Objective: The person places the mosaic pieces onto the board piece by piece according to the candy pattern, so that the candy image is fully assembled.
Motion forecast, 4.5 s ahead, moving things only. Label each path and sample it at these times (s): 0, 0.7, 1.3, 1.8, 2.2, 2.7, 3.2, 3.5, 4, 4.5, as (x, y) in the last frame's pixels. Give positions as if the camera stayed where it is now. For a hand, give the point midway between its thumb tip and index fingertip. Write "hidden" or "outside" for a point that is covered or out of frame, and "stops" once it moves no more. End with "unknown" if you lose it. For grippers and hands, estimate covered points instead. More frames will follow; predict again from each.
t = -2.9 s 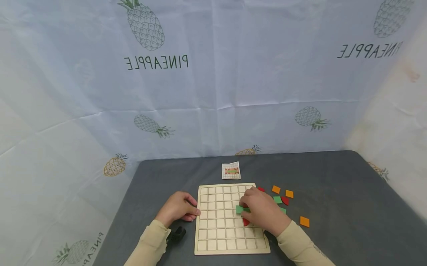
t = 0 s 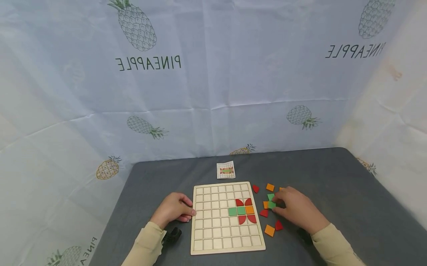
green square tile: (272, 205) (233, 204) (224, 211) stops
green square tile: (271, 197) (271, 197) (271, 197) (271, 197) (271, 197) (271, 197) (272, 197) (272, 197) (270, 196) (238, 199)
right hand: (273, 212) (235, 208) (225, 215) (225, 217) (226, 216) (260, 203) (272, 202) (273, 203) (271, 203) (241, 204)

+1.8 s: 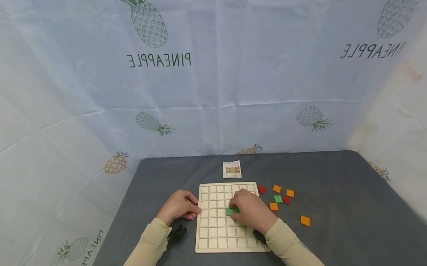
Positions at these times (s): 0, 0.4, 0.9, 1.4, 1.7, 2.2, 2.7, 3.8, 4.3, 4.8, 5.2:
green square tile: (278, 199) (278, 199) (278, 199) (279, 199) (279, 199) (277, 198) (245, 199) (221, 212) stops
right hand: (231, 217) (232, 215) (267, 204) (279, 204) (281, 205) (278, 204) (247, 204) (223, 216) (223, 217) (223, 216) (230, 208)

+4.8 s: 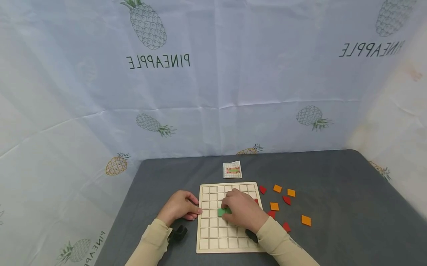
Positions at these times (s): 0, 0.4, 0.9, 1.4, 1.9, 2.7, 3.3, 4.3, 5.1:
orange square tile: (291, 193) (291, 193) (291, 193) (291, 193) (292, 192) (283, 192) (244, 198) (238, 202) (238, 203)
right hand: (223, 216) (230, 208) (278, 194) (294, 194) (295, 196) (286, 197) (246, 203) (239, 205) (255, 205)

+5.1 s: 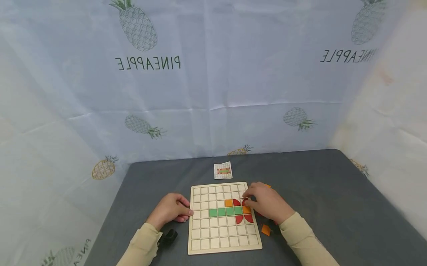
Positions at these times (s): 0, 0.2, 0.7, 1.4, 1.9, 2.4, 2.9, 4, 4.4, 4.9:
orange square tile: (294, 217) (294, 217) (294, 216) (270, 207) (238, 212) (232, 219) stops
right hand: (245, 204) (269, 209) (294, 223) (272, 215) (239, 218) (232, 225) (232, 225) (239, 211) (260, 192) (268, 191)

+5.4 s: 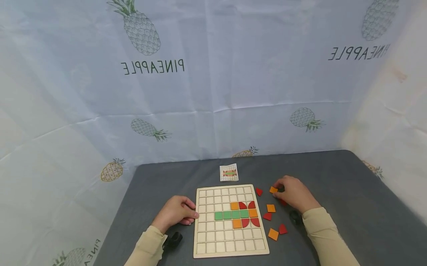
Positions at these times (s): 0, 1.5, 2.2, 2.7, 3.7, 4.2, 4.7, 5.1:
orange square tile: (274, 190) (243, 200) (226, 205) stops
orange square tile: (274, 234) (274, 234) (274, 234) (274, 234) (274, 234) (273, 233) (272, 229) (256, 222)
right hand: (276, 195) (244, 206) (228, 209) (227, 209) (263, 217) (273, 242) (273, 238) (256, 230)

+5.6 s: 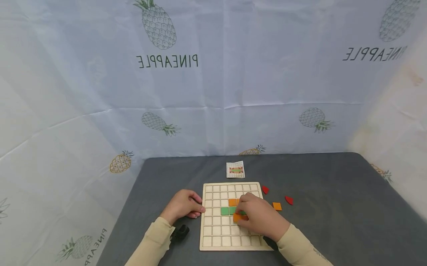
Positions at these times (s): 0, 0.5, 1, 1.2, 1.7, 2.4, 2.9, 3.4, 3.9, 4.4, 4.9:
right hand: (238, 224) (235, 224) (235, 224) (235, 223) (238, 220) (265, 196) (267, 193) (268, 194) (270, 194) (269, 194) (265, 193)

